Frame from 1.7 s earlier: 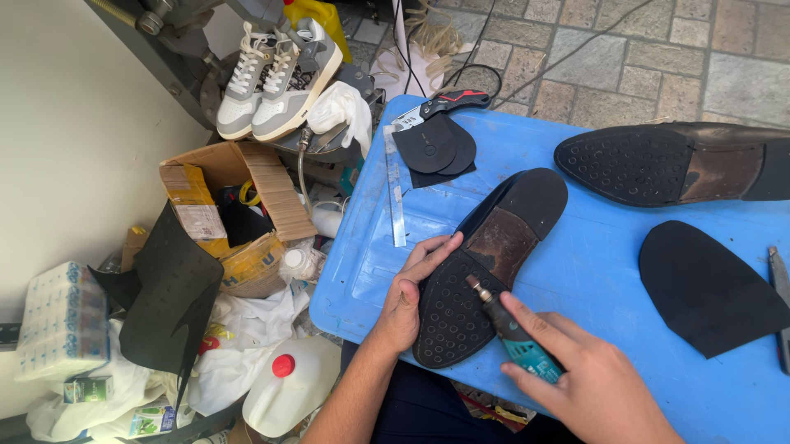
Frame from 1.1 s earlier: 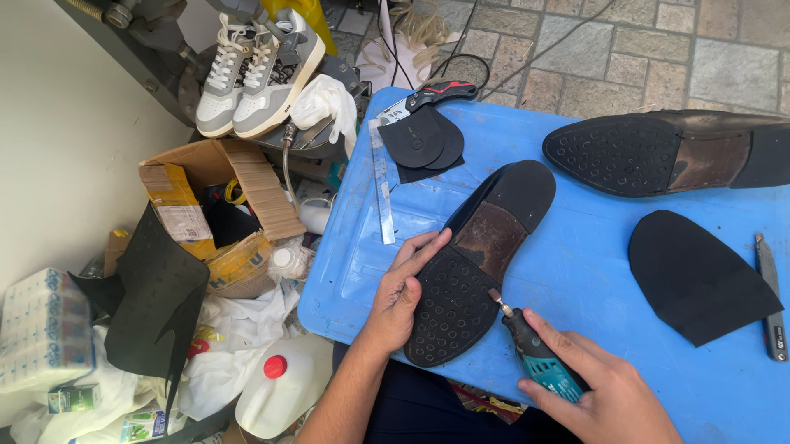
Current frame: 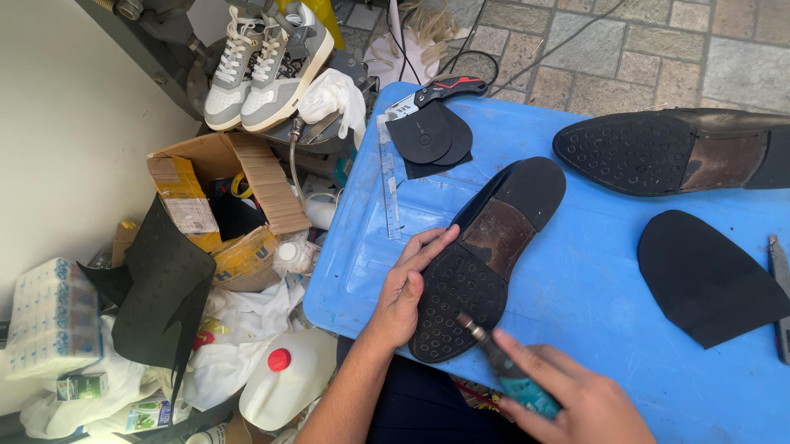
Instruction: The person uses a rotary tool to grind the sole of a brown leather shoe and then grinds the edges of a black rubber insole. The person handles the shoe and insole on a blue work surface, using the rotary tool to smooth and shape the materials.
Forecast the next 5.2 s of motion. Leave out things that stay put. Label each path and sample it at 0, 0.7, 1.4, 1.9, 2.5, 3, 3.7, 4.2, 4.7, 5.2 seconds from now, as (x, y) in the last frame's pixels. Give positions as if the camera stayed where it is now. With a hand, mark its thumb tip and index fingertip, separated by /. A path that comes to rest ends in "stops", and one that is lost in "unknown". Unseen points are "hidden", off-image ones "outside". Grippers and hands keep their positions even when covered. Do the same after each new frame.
brown leather shoe with black sole: (488, 255) (481, 252) (485, 247) (478, 248) (485, 250) (484, 247) (491, 253) (498, 255) (490, 275) (512, 263)
teal Makita rotary tool: (521, 385) (527, 378) (606, 362) (568, 384) (562, 388) (552, 378) (566, 348) (593, 356) (631, 371) (643, 364)
left hand: (413, 274)/(455, 231) (418, 258)/(448, 229) (480, 270)/(450, 221) (480, 278)/(442, 224) (427, 266)/(447, 228) (393, 279)/(451, 230) (396, 290)/(459, 231) (458, 272)/(463, 238) (433, 257)/(481, 217) (470, 298)/(504, 228)
right hand: (507, 399)/(503, 321) (514, 407)/(499, 336) (582, 383)/(555, 310) (560, 406)/(526, 345) (565, 413)/(520, 354) (561, 417)/(511, 362) (566, 378)/(522, 308) (571, 386)/(553, 298) (648, 371)/(599, 293) (615, 392)/(600, 301)

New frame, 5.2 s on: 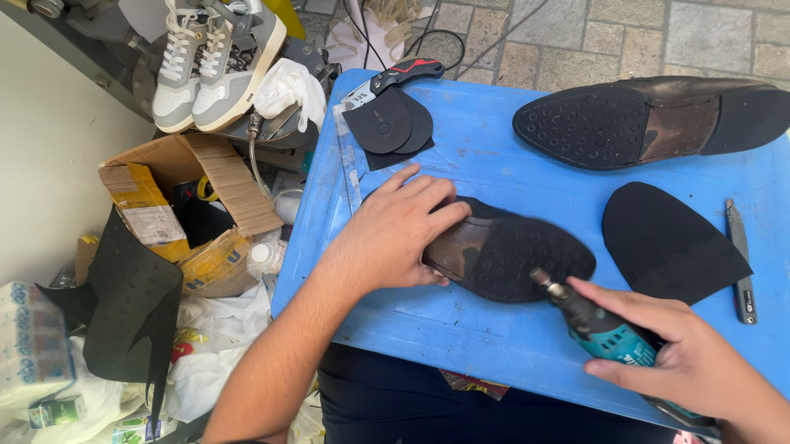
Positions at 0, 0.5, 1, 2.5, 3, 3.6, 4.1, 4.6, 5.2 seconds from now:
teal Makita rotary tool: (614, 342) (582, 325) (574, 323) (580, 307) (575, 318) (591, 287) (581, 301) (571, 328) (592, 324)
left hand: (439, 287)/(468, 214) (449, 293)/(471, 210) (453, 294)/(469, 210) (453, 295)/(472, 213) (452, 297)/(473, 215) (451, 301)/(474, 218) stops
right hand: (587, 371)/(569, 281) (577, 360)/(517, 283) (574, 353)/(513, 279) (568, 334)/(525, 262) (574, 343)/(517, 275) (580, 323)/(534, 247) (575, 332)/(522, 258) (571, 356)/(507, 283) (573, 353)/(539, 265)

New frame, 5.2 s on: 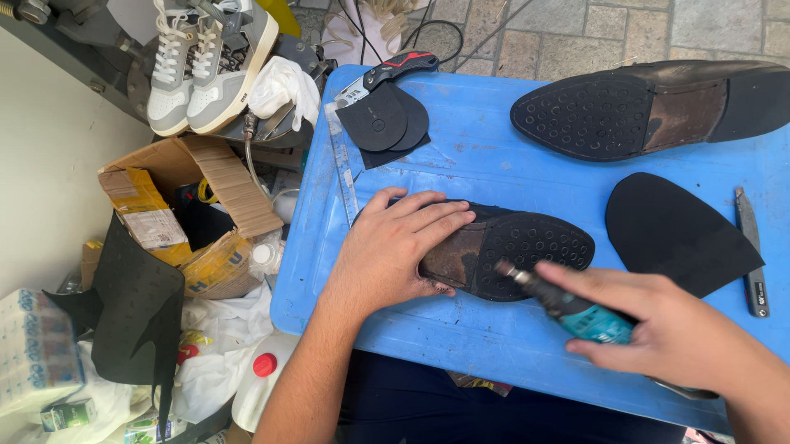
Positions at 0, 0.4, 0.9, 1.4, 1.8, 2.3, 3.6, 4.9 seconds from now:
brown leather shoe with black sole: (474, 250) (471, 241) (471, 241) (471, 241) (471, 241) (471, 241) (471, 241) (445, 227)
teal Makita rotary tool: (592, 321) (647, 270) (643, 276) (624, 279) (624, 274) (650, 276) (687, 299) (664, 300)
left hand: (449, 299)/(473, 210) (547, 355)/(542, 303) (559, 339)/(564, 318) (545, 321)/(541, 265) (551, 384)/(520, 368) (377, 290)/(377, 286) (339, 236)/(342, 218) (342, 232)/(335, 223)
right hand: (573, 349)/(540, 261) (679, 257)/(646, 202) (673, 265)/(646, 218) (647, 262)/(627, 219) (647, 257)/(628, 217) (642, 269)/(663, 225) (669, 270)/(700, 271) (458, 267)/(455, 181)

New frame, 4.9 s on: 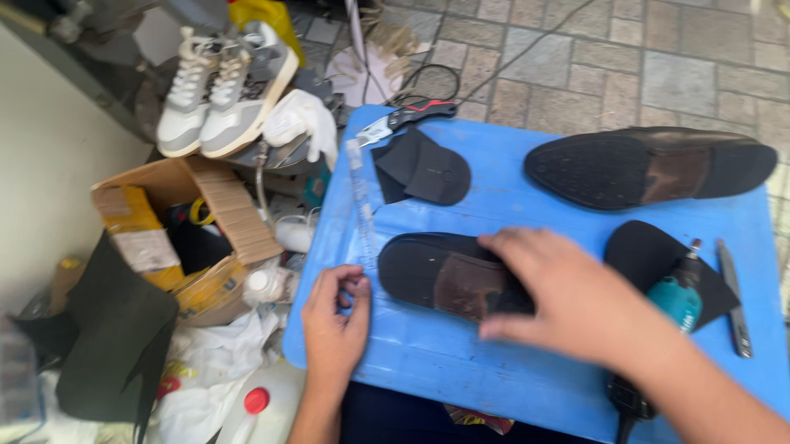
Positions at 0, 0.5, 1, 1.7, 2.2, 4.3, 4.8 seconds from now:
brown leather shoe with black sole: (479, 279) (563, 305) outside outside outside stops
teal Makita rotary tool: (667, 314) (667, 314) (667, 314) (667, 314) (667, 314) (667, 314) (690, 356)
black rubber heel piece: (438, 173) (438, 173) (438, 173) (438, 173) (438, 173) (438, 173) (510, 224)
left hand: (365, 278)/(358, 268) (341, 283)/(327, 267) unknown
right hand: (490, 317)/(486, 232) (585, 376)/(617, 282) outside outside outside outside (646, 361)/(706, 316)

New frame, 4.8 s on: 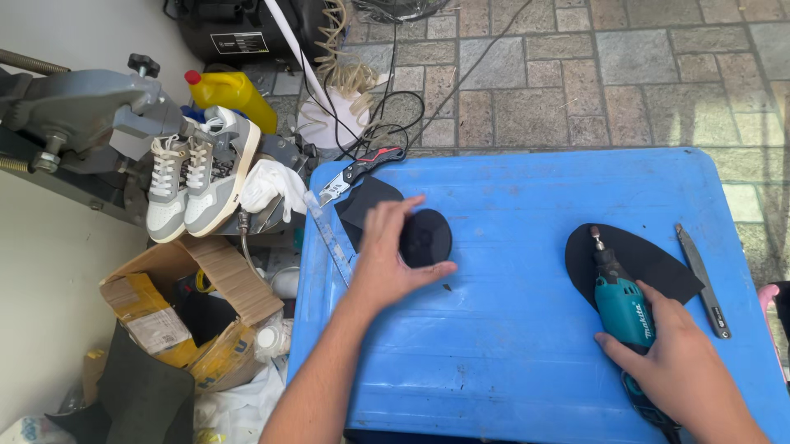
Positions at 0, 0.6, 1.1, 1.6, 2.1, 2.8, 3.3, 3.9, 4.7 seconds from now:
teal Makita rotary tool: (627, 323) (602, 253) (602, 262) (577, 285) (578, 290) (542, 296) (538, 294) (542, 310) (646, 295)
black rubber heel piece: (425, 238) (479, 259) (480, 264) (488, 276) (468, 261) (465, 270) (463, 273) (461, 270) (493, 281)
left hand: (446, 271)/(422, 203) (548, 302)/(523, 249) (565, 328)/(550, 282) (497, 289)/(476, 258) (473, 249)/(473, 235) (473, 264)/(478, 245) (470, 262)/(477, 249) (471, 259)/(476, 245) (592, 369)/(576, 304)
right hand: (596, 336)/(643, 282) (618, 238)/(571, 225) (616, 250)/(577, 223) (586, 252)/(559, 229) (546, 291)/(543, 255) (531, 323)/(517, 270) (528, 318)/(516, 265) (533, 331)/(514, 278) (633, 246)/(614, 233)

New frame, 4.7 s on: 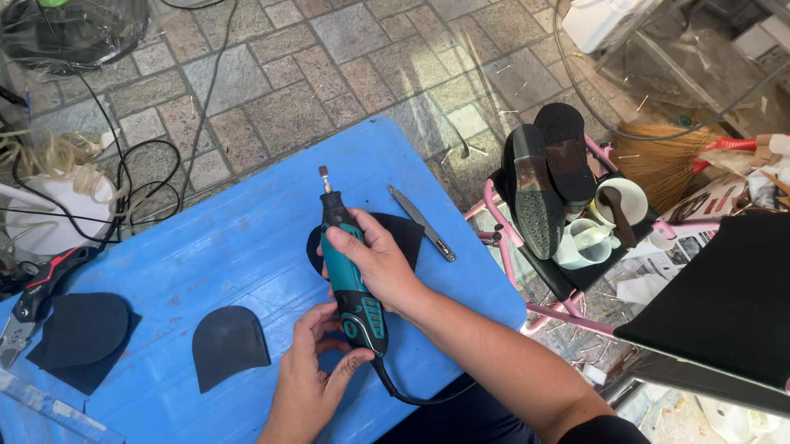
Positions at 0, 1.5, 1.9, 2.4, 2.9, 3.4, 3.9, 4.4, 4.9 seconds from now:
teal Makita rotary tool: (351, 277) (365, 292) (369, 294) (373, 288) (373, 284) (310, 328) (342, 279) (340, 279) (329, 279)
black rubber heel piece: (230, 347) (230, 347) (230, 347) (230, 347) (230, 347) (230, 347) (211, 347) (199, 352) (255, 352)
yellow tape roll: hidden hidden (604, 175) (615, 167) (630, 139) (294, 292) (239, 331) stops
left hand: (368, 353)/(334, 303) (406, 335)/(374, 282) (411, 332)/(377, 283) (412, 333)/(385, 284) (409, 331)/(387, 286) (360, 352)/(322, 324) (280, 397)/(234, 316) (230, 388)/(185, 318) (274, 397)/(241, 313)
right hand: (335, 233)/(328, 223) (588, 172)/(600, 161) (592, 172)/(600, 166) (616, 155)/(629, 151) (657, 154)/(656, 144) (313, 264)/(306, 246) (327, 251)/(306, 257) (323, 250)/(310, 248) (311, 244)/(302, 257)

